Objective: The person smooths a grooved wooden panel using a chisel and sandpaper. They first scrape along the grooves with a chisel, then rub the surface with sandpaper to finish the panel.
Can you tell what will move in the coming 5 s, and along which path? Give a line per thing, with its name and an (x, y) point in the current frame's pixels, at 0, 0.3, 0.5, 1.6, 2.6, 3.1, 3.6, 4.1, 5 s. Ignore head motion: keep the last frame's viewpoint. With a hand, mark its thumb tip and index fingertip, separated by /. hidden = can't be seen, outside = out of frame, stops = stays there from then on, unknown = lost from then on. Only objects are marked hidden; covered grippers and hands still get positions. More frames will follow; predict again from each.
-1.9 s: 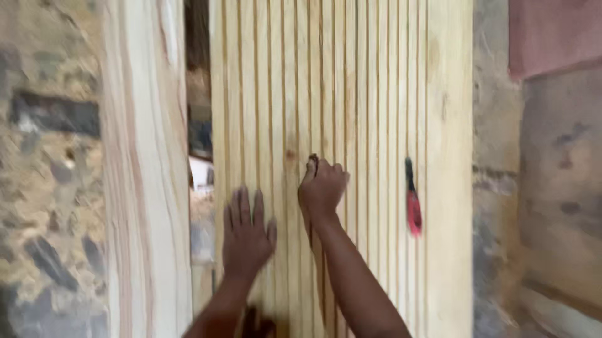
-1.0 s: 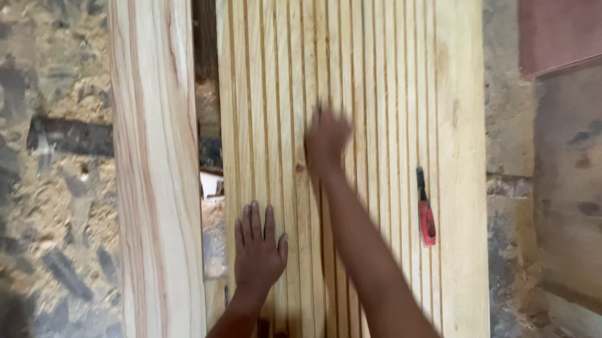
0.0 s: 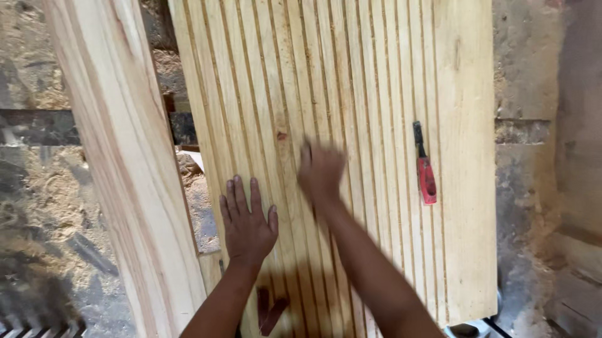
folded reddish-brown sandpaper piece: (307, 145) (304, 132) (302, 91) (311, 134) (309, 119) (319, 206) (316, 201) (336, 264) (337, 222)
left hand: (272, 208)/(251, 182) (275, 210)/(254, 183) (275, 210)/(254, 184) (276, 210)/(256, 184) (277, 211)/(258, 186) stops
right hand: (304, 149)/(307, 139) (299, 116)/(301, 108) (300, 94)/(304, 91) (310, 131)/(315, 134) (309, 119)/(310, 123) (315, 203)/(320, 201) (312, 201)/(316, 196) (336, 267)/(340, 270) (334, 224)/(335, 220)

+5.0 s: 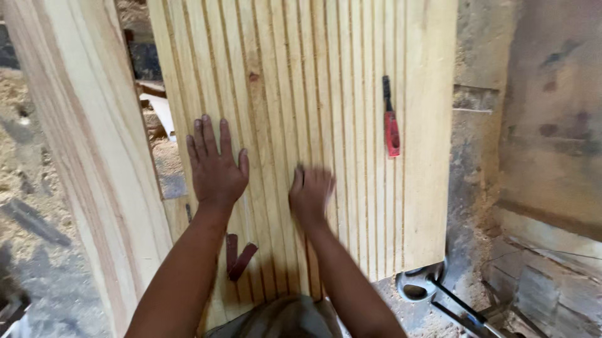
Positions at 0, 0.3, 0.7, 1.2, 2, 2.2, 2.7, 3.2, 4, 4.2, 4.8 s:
folded reddish-brown sandpaper piece: (301, 171) (296, 139) (291, 72) (285, 40) (292, 106) (288, 72) (289, 76) (292, 85) (295, 109) (286, 21) (288, 53)
left hand: (243, 152)/(221, 124) (244, 152)/(221, 122) (243, 147)/(219, 117) (251, 126)/(224, 92) (250, 124)/(222, 88) (250, 122)/(222, 87) (250, 119)/(223, 85) (250, 119)/(222, 85) (251, 119)/(223, 84) (253, 125)/(226, 90) (253, 125)/(226, 90)
right hand: (298, 172)/(299, 170) (295, 135)/(299, 134) (290, 76)/(295, 80) (281, 39)/(287, 48) (288, 103)/(290, 105) (287, 65)/(293, 67) (286, 67)/(296, 65) (286, 81)/(291, 80) (293, 109)/(296, 105) (285, 29)/(290, 30) (286, 54)/(292, 62)

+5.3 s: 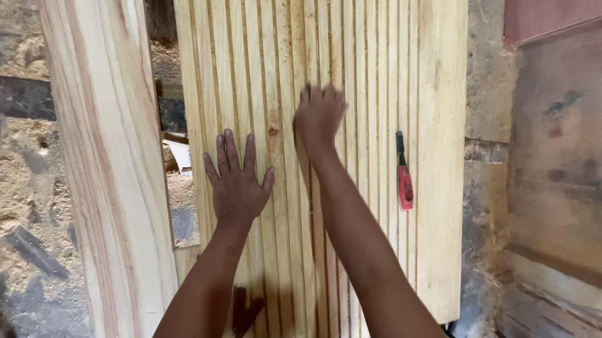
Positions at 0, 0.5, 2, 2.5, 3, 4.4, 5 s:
folded reddish-brown sandpaper piece: (308, 90) (304, 94) (302, 263) stops
folded reddish-brown sandpaper piece: (250, 315) (250, 315) (250, 315) (258, 281) (328, 222) (319, 107) (320, 133)
left hand: (270, 166)/(248, 133) (272, 168)/(249, 135) (273, 159)/(251, 132) (275, 159)/(252, 135) (278, 157)/(256, 125) (274, 88)/(257, 67) (276, 83)/(258, 62)
right hand: (305, 93)/(309, 99) (305, 101)/(310, 101) (268, 301)/(271, 300) (266, 270)/(264, 265) (321, 223)/(323, 220) (317, 123)/(319, 127) (318, 140)/(316, 142)

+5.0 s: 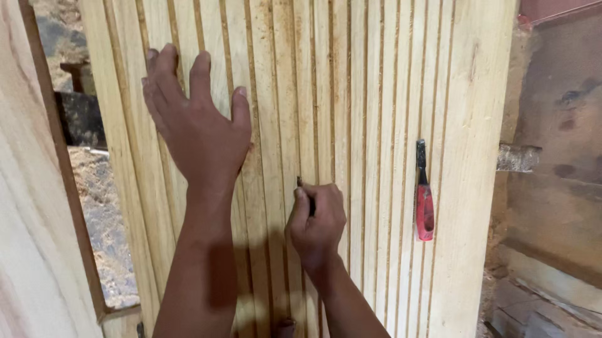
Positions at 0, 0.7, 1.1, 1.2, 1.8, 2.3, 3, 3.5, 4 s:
folded reddish-brown sandpaper piece: (305, 192) (297, 132) (295, 118) (300, 167) (293, 125) (297, 50) (302, 135) (301, 252) (300, 224)
left hand: (237, 89)/(204, 57) (234, 91)/(201, 57) (233, 90)/(199, 56) (234, 88)/(200, 54) (234, 91)/(199, 56) (235, 93)/(201, 60) (233, 93)/(200, 61) (232, 95)/(203, 67) (233, 96)/(205, 70)
right hand: (300, 174)/(298, 176) (293, 139)/(291, 140) (294, 132)/(291, 134) (299, 147)/(295, 147) (289, 135)/(284, 138) (296, 61)/(296, 63) (300, 127)/(297, 132) (297, 242)/(298, 245) (300, 215)/(294, 215)

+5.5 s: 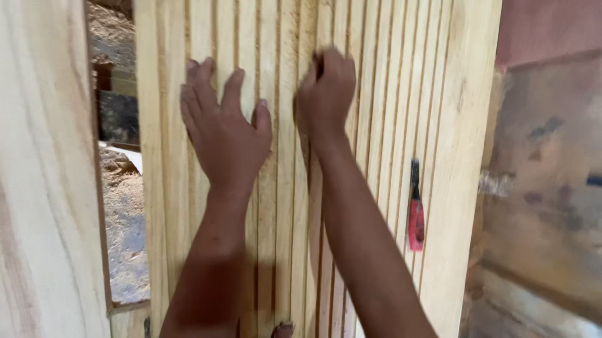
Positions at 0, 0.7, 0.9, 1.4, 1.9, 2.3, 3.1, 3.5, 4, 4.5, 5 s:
folded reddish-brown sandpaper piece: (318, 64) (311, 191) (305, 205) (304, 198) (310, 192) (314, 220) (297, 198) (296, 200) (297, 221) (298, 195) (297, 220)
right hand: (318, 67)/(316, 71) (308, 185)/(303, 189) (307, 200)/(302, 200) (302, 196)/(297, 196) (306, 191)/(302, 193) (312, 210)/(307, 211) (295, 202)/(292, 203) (295, 209)/(293, 207) (296, 201)/(294, 198) (295, 205)/(294, 202) (296, 207)/(293, 203)

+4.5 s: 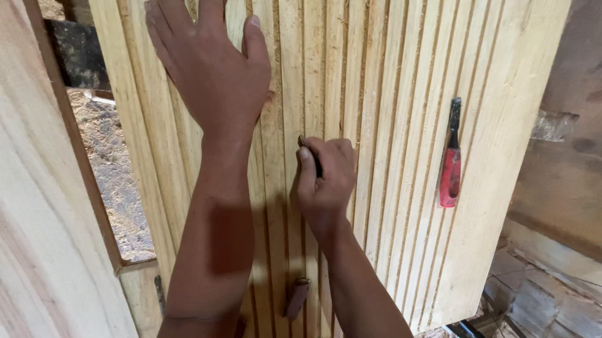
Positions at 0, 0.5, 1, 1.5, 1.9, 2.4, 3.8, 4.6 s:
folded reddish-brown sandpaper piece: (309, 153) (309, 182) (309, 191) (309, 162) (309, 191) (308, 150) (300, 112) (308, 133)
right hand: (306, 165)/(305, 161) (308, 167)/(304, 163) (306, 176)/(302, 171) (308, 154)/(309, 153) (307, 169)/(302, 169) (308, 144)/(298, 146) (299, 120)/(295, 119) (302, 124)/(297, 130)

